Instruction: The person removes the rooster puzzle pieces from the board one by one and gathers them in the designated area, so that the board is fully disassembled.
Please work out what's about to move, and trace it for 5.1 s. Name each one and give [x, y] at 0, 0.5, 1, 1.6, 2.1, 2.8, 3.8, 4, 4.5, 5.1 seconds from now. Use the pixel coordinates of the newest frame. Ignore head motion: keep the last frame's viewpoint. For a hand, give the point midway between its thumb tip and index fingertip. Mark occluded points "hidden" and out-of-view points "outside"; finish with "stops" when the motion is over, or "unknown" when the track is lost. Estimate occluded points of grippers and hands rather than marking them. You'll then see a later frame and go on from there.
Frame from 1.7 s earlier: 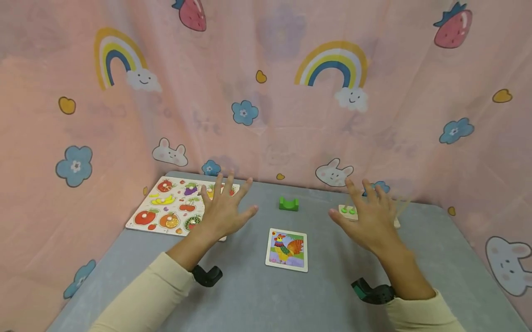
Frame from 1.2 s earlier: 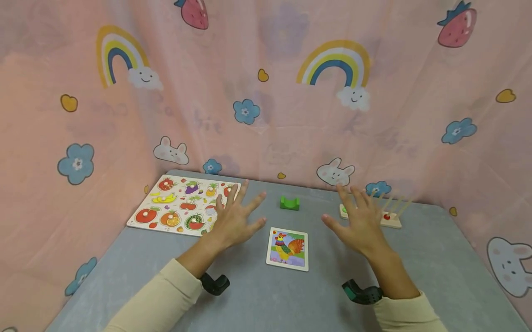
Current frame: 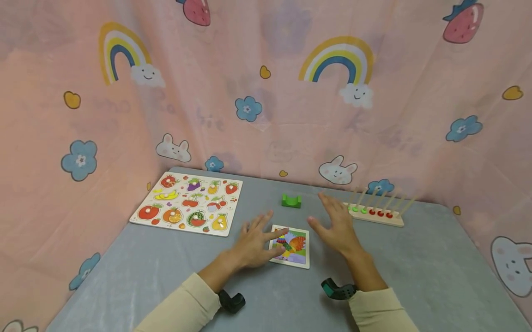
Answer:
left hand: [294, 238] [294, 244] [294, 249] unknown
right hand: [321, 206] [311, 207] [301, 210] [289, 222] [286, 232] stops

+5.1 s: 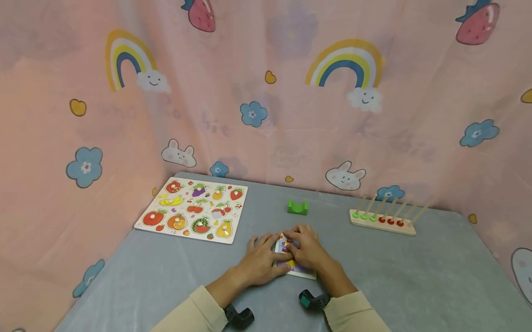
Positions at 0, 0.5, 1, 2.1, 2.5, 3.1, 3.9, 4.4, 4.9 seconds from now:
jigsaw piece with rooster head: [284, 241] [285, 239] [287, 236] [336, 226] [352, 230] [353, 239] [350, 246] stops
right hand: [292, 238] [291, 239] [295, 233] [344, 225] [361, 229] [363, 237] [359, 244] stops

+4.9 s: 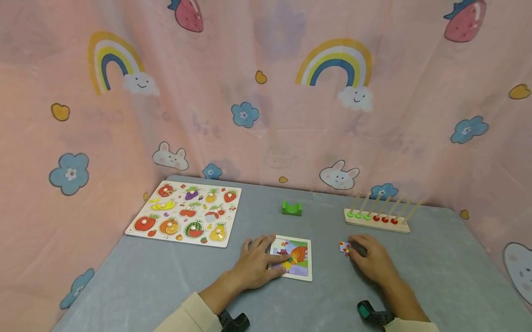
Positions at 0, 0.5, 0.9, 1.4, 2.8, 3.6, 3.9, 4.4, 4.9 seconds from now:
right hand: [355, 242] [357, 228] [352, 220] [335, 216] [297, 235] [296, 244] [296, 244] [296, 244] [300, 243]

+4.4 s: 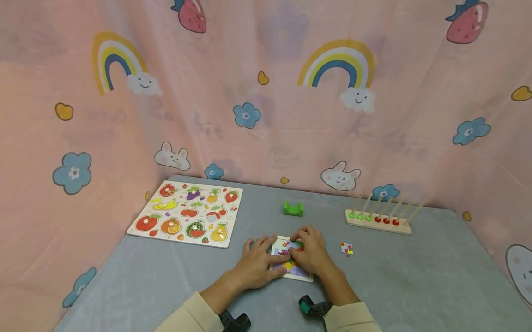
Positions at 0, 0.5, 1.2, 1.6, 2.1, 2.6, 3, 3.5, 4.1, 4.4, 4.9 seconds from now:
light blue jigsaw piece: [293, 245] [293, 245] [291, 245] [291, 245] [292, 244] [301, 231] [316, 228] [342, 229] [369, 233] [376, 237] [379, 244]
right hand: [297, 244] [301, 243] [301, 242] [301, 242] [299, 242] [311, 230] [326, 227] [352, 228] [378, 232] [385, 235] [389, 241]

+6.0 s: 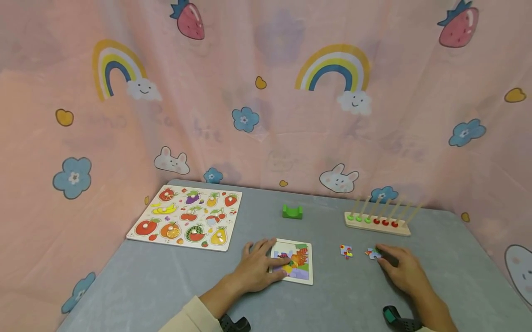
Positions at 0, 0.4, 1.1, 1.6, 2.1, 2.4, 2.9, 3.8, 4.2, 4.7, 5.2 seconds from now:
green and orange jigsaw piece: [303, 250] [303, 250] [303, 250] [303, 250] [303, 250] [303, 250] [303, 250] [307, 249] [308, 242] [317, 237] [338, 233]
right hand: [383, 252] [384, 245] [364, 229] [335, 226] [317, 232] [312, 239] [310, 246] [313, 241] [316, 238] [325, 235] [346, 230]

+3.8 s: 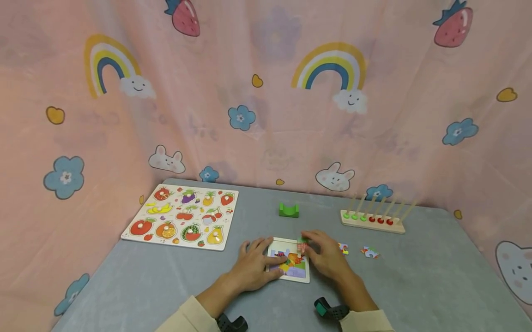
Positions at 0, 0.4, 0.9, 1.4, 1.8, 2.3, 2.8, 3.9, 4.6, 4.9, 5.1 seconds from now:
green and orange jigsaw piece: [303, 247] [304, 241] [314, 235] [334, 231] [353, 232] [371, 237] [388, 239] [400, 256] stops
right hand: [310, 239] [312, 236] [322, 233] [343, 228] [360, 230] [378, 233] [394, 235] [405, 250] [406, 244] [403, 232] [396, 228]

